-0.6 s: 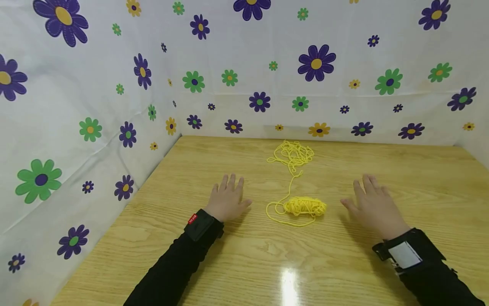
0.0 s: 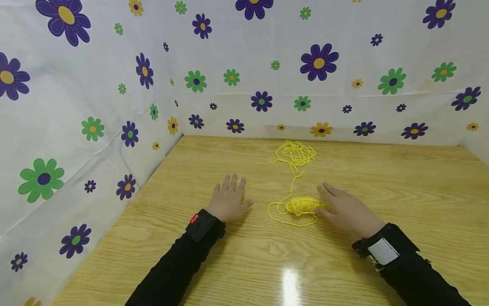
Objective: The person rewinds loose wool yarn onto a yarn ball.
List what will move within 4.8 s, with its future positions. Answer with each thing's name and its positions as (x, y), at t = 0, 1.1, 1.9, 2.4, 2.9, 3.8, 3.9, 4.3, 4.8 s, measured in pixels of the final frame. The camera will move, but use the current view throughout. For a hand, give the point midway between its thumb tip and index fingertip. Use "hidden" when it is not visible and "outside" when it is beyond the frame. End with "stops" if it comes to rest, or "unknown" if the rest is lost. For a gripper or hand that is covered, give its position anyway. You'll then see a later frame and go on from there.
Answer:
yellow yarn ball with loose tail: (306, 207) (308, 209) (309, 201) (315, 186) (311, 173) (310, 175) (311, 178) (318, 190) (321, 202)
right hand: (304, 196) (303, 204) (303, 197) (309, 184) (306, 172) (306, 169) (306, 172) (312, 182) (314, 193)

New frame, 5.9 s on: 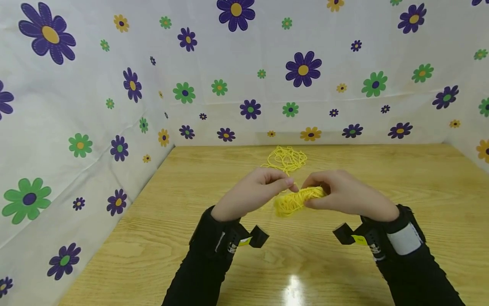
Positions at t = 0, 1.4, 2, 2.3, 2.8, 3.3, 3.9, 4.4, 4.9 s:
yellow yarn ball with loose tail: (300, 200) (309, 155) (310, 174) (310, 193) (306, 207) (302, 205) (302, 182) (303, 160) (306, 154)
left hand: (283, 184) (297, 196) (291, 191) (283, 189) (281, 187) (279, 186) (279, 184) (285, 186) (287, 190)
right hand: (291, 196) (305, 156) (305, 169) (301, 182) (299, 196) (294, 196) (294, 179) (297, 159) (300, 155)

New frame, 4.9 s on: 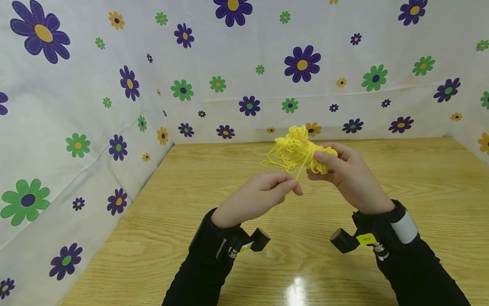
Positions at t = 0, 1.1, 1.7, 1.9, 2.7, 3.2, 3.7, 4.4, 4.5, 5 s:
yellow yarn ball with loose tail: (306, 151) (311, 186) (302, 203) (301, 203) (301, 165) (306, 153) (310, 152) (314, 184) (314, 190) (309, 208)
left hand: (286, 187) (277, 184) (277, 183) (276, 183) (281, 183) (285, 185) (285, 185) (279, 184) stops
right hand: (300, 152) (300, 175) (293, 192) (293, 193) (296, 166) (301, 155) (304, 153) (303, 173) (303, 176) (299, 196)

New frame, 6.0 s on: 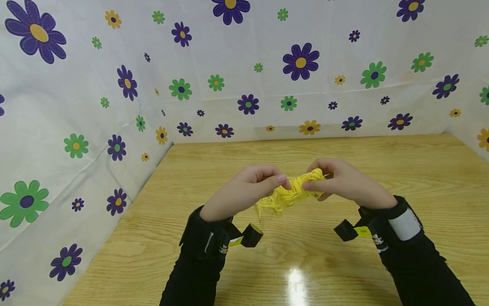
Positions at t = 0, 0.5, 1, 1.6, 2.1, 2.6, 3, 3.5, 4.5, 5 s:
yellow yarn ball with loose tail: (299, 188) (301, 167) (306, 153) (316, 164) (316, 198) (302, 209) (300, 194) (300, 173) (305, 156) (313, 173)
left hand: (276, 182) (280, 183) (288, 189) (285, 187) (283, 188) (281, 187) (281, 186) (285, 187) (289, 191) (285, 188)
right hand: (292, 181) (295, 165) (301, 153) (307, 157) (302, 180) (291, 195) (290, 185) (293, 168) (300, 154) (303, 163)

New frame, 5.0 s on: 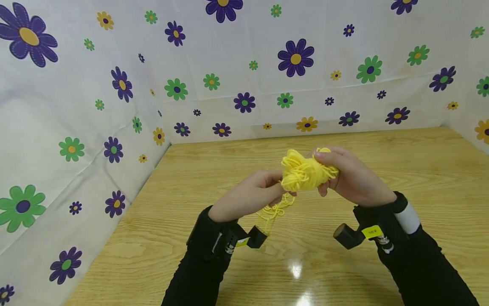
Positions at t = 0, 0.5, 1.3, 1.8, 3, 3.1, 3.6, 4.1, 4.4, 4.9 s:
yellow yarn ball with loose tail: (308, 171) (307, 199) (296, 191) (294, 170) (301, 157) (301, 160) (304, 192) (297, 203) (296, 187) (297, 165)
right hand: (298, 161) (293, 181) (289, 180) (287, 166) (296, 153) (295, 156) (293, 176) (287, 187) (287, 178) (291, 163)

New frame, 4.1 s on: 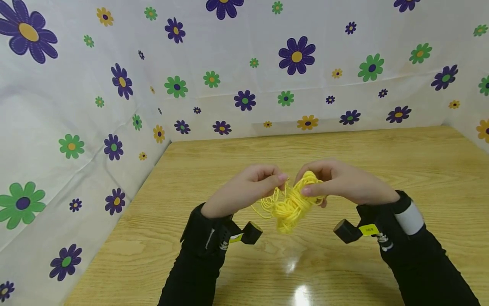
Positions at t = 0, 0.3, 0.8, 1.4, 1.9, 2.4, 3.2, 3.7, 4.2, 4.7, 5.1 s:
yellow yarn ball with loose tail: (297, 201) (296, 186) (298, 164) (301, 151) (307, 153) (318, 167) (303, 195) (302, 172) (294, 155) (298, 150) (300, 155)
left hand: (274, 182) (274, 180) (278, 181) (283, 186) (283, 187) (279, 186) (274, 180) (276, 178) (281, 180) stops
right hand: (287, 186) (287, 176) (292, 162) (299, 149) (303, 148) (306, 152) (291, 181) (289, 168) (290, 155) (294, 149) (296, 150)

